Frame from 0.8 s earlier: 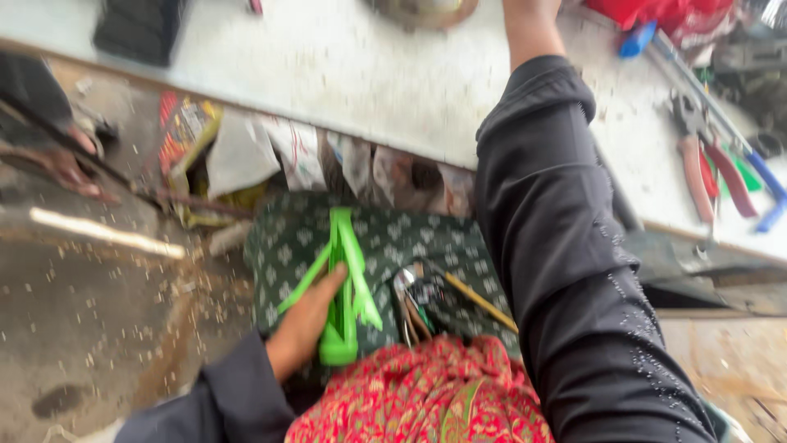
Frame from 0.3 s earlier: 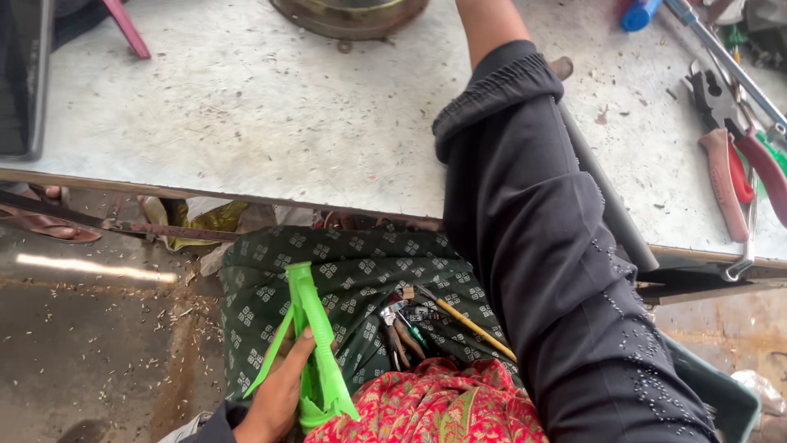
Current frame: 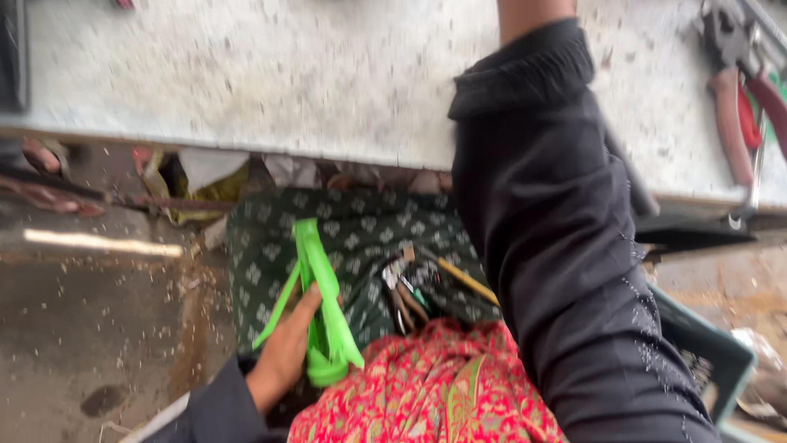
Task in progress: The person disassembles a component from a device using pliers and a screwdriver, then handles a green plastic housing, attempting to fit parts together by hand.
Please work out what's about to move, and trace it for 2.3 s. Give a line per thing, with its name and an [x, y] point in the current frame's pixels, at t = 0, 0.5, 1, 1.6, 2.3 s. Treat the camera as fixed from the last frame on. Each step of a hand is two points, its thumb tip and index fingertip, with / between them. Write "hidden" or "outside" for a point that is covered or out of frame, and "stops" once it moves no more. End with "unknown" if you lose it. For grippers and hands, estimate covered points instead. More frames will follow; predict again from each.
green plastic housing: [321, 305] [327, 321] [327, 334] [329, 334] [330, 328]
left hand: [314, 302]/[330, 293] [322, 308]/[334, 291] [324, 319]/[335, 308] [325, 322]/[336, 309] [328, 317]/[337, 297]

